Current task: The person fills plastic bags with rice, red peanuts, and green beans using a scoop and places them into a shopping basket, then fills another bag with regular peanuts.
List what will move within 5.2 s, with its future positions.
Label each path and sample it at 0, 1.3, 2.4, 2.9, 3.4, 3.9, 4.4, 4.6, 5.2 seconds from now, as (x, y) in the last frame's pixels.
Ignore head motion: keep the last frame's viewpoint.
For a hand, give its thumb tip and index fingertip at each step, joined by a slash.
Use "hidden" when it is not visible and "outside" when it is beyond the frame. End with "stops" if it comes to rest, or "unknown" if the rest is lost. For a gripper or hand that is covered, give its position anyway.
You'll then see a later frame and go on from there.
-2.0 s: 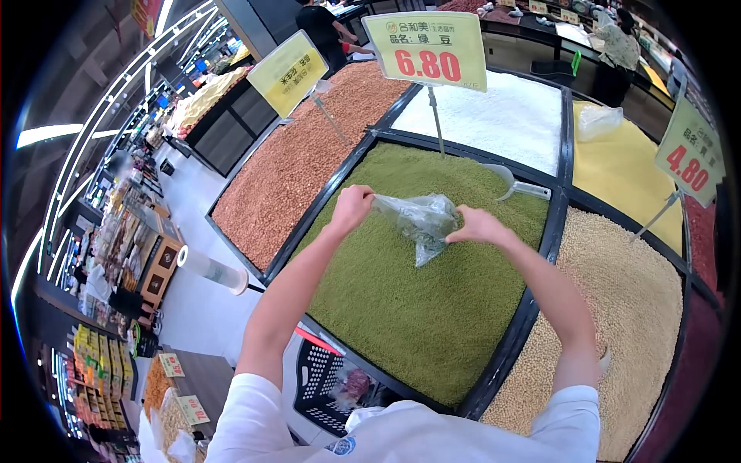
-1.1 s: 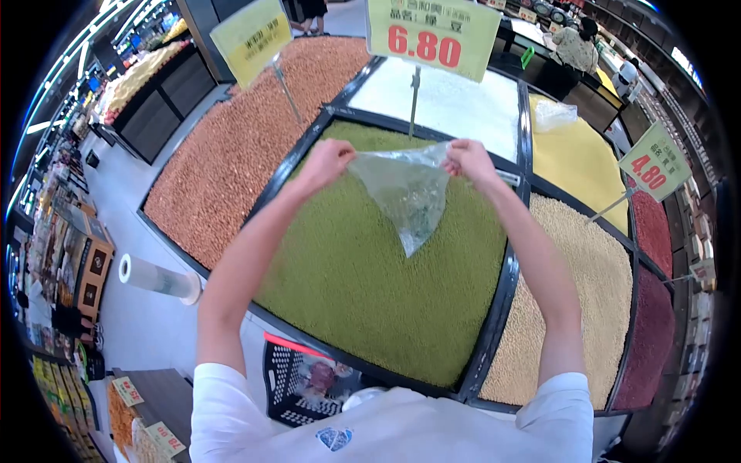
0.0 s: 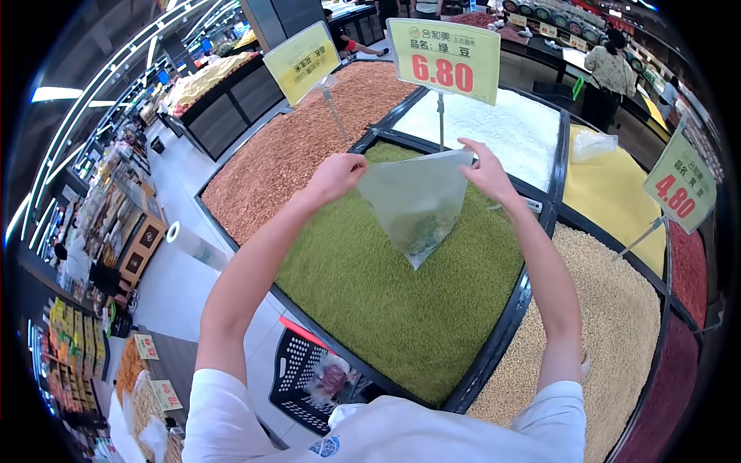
clear plastic bag: (417, 203) (411, 238) (450, 245) (420, 311) (378, 346) (371, 364) (336, 378) (304, 359) hidden
black shopping basket with red handle: (320, 377) (320, 377) (320, 377) (320, 377) (320, 377) (320, 377) (320, 377) (320, 377) (305, 381)
left hand: (362, 169)/(361, 167) (397, 206)/(385, 185) (411, 264)/(415, 260) (401, 326)/(425, 313) (359, 301)/(356, 309) (296, 307)/(300, 312) (264, 353)/(267, 361) (232, 369)/(237, 375) outside
right hand: (465, 157)/(462, 156) (411, 193)/(409, 182) (478, 255)/(467, 237) (449, 336)/(449, 329) (424, 386)/(423, 381) (421, 382)/(415, 378) (368, 393)/(363, 393) (381, 379)/(378, 381) (336, 363)/(336, 360)

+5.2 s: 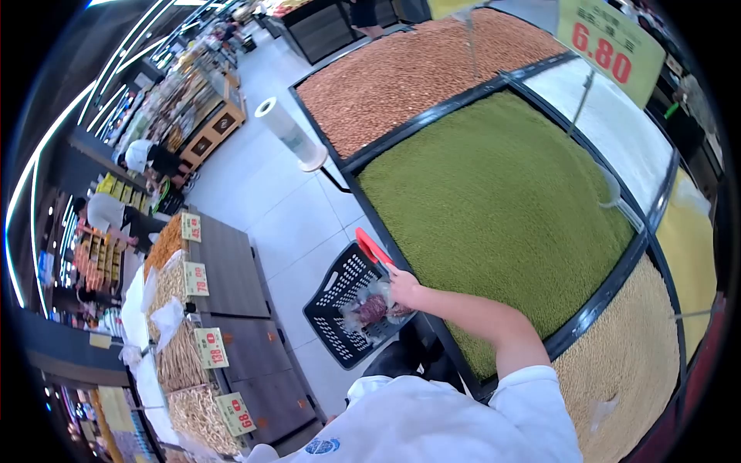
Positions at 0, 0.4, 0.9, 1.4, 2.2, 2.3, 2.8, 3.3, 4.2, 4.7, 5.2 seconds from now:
clear plastic bag: hidden hidden hidden (251, 358) hidden hidden hidden (226, 223) (236, 178) (241, 161) (245, 148)
black shopping basket with red handle: (359, 307) (326, 297) (277, 278) (276, 250) (276, 172) (277, 167) (276, 147) (281, 137) (294, 122) (312, 112) (333, 117)
left hand: (349, 414)/(345, 417) (338, 415)/(339, 420) (293, 389)/(295, 393) (245, 309)/(246, 316) (274, 320)/(277, 326) (275, 312)/(278, 318) (263, 265)/(265, 272) (227, 193)/(227, 200) (237, 161)/(238, 168) (241, 156)/(242, 159) (257, 132)/(256, 136)
right hand: (401, 298)/(402, 294) (392, 313)/(392, 309) (316, 327)/(323, 313) (290, 293)/(295, 288) (275, 185)/(280, 183) (274, 178)/(280, 175) (268, 149)/(272, 147) (264, 134)/(268, 132) (256, 124)/(263, 122) (261, 107)/(266, 106) (284, 106)/(289, 106)

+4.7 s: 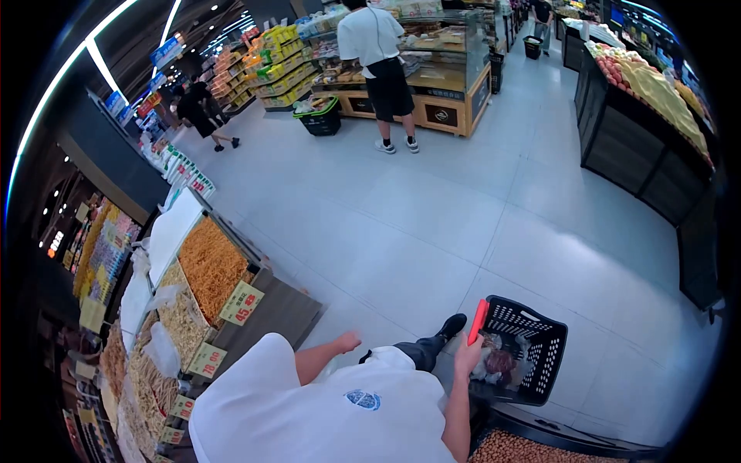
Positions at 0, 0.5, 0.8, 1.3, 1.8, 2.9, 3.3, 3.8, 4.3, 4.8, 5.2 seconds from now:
clear plastic bag: (361, 328) (402, 277) (468, 253) hidden hidden (630, 423) (633, 420) (634, 422) (626, 435) outside outside
black shopping basket with red handle: (513, 352) (540, 331) (569, 344) (597, 370) (628, 411) stops
translucent plastic scoop: outside outside outside outside outside outside outside outside outside (574, 443) outside
left hand: (359, 342)/(356, 346) (444, 264)/(437, 264) (515, 247)/(506, 247) (523, 277)/(519, 274) (599, 316)/(594, 314) (635, 419)/(633, 421) (636, 415)/(635, 417) (645, 405)/(643, 411) (641, 419)/(638, 425) (626, 449)/outside (625, 449)/outside
right hand: (464, 332)/(473, 334) (499, 328)/(503, 332) (528, 339)/(529, 349) (575, 354)/(576, 366) (590, 354)/(591, 362) (617, 442)/(618, 441) (629, 426)/(631, 428) unknown

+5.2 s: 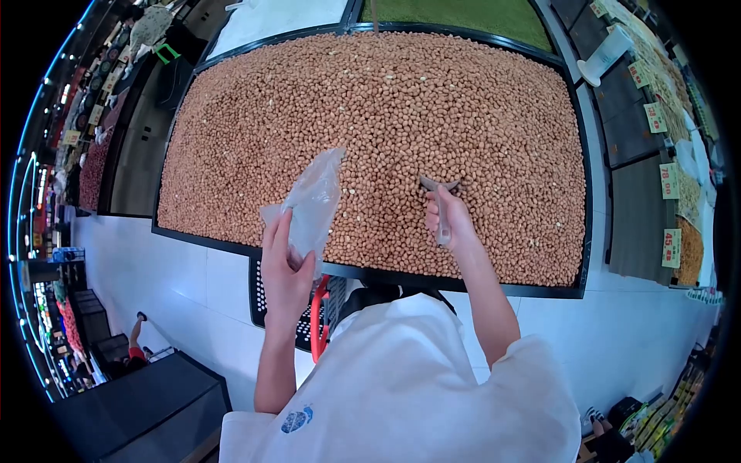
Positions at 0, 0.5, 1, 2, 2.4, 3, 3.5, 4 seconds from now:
clear plastic bag: (310, 208) (336, 110) (366, 66) (361, 91) (345, 102) (356, 107) (348, 108) (317, 116)
translucent plastic scoop: (441, 194) (453, 205) (458, 199) (393, 116) (450, 151) (459, 182) (483, 194) (375, 120)
left hand: (307, 259)/(290, 212) (289, 172)/(291, 109) (359, 136)/(380, 94) (386, 141)/(383, 93) (359, 121)/(338, 80) (347, 125)/(327, 84) (372, 142)/(367, 92) (358, 133)/(342, 87)
right hand: (442, 186)/(430, 196) (459, 217)/(446, 228) (467, 223)/(453, 233) (412, 146)/(419, 138) (464, 206)/(459, 200) (463, 181)/(456, 194) (499, 211)/(486, 216) (388, 139)/(390, 130)

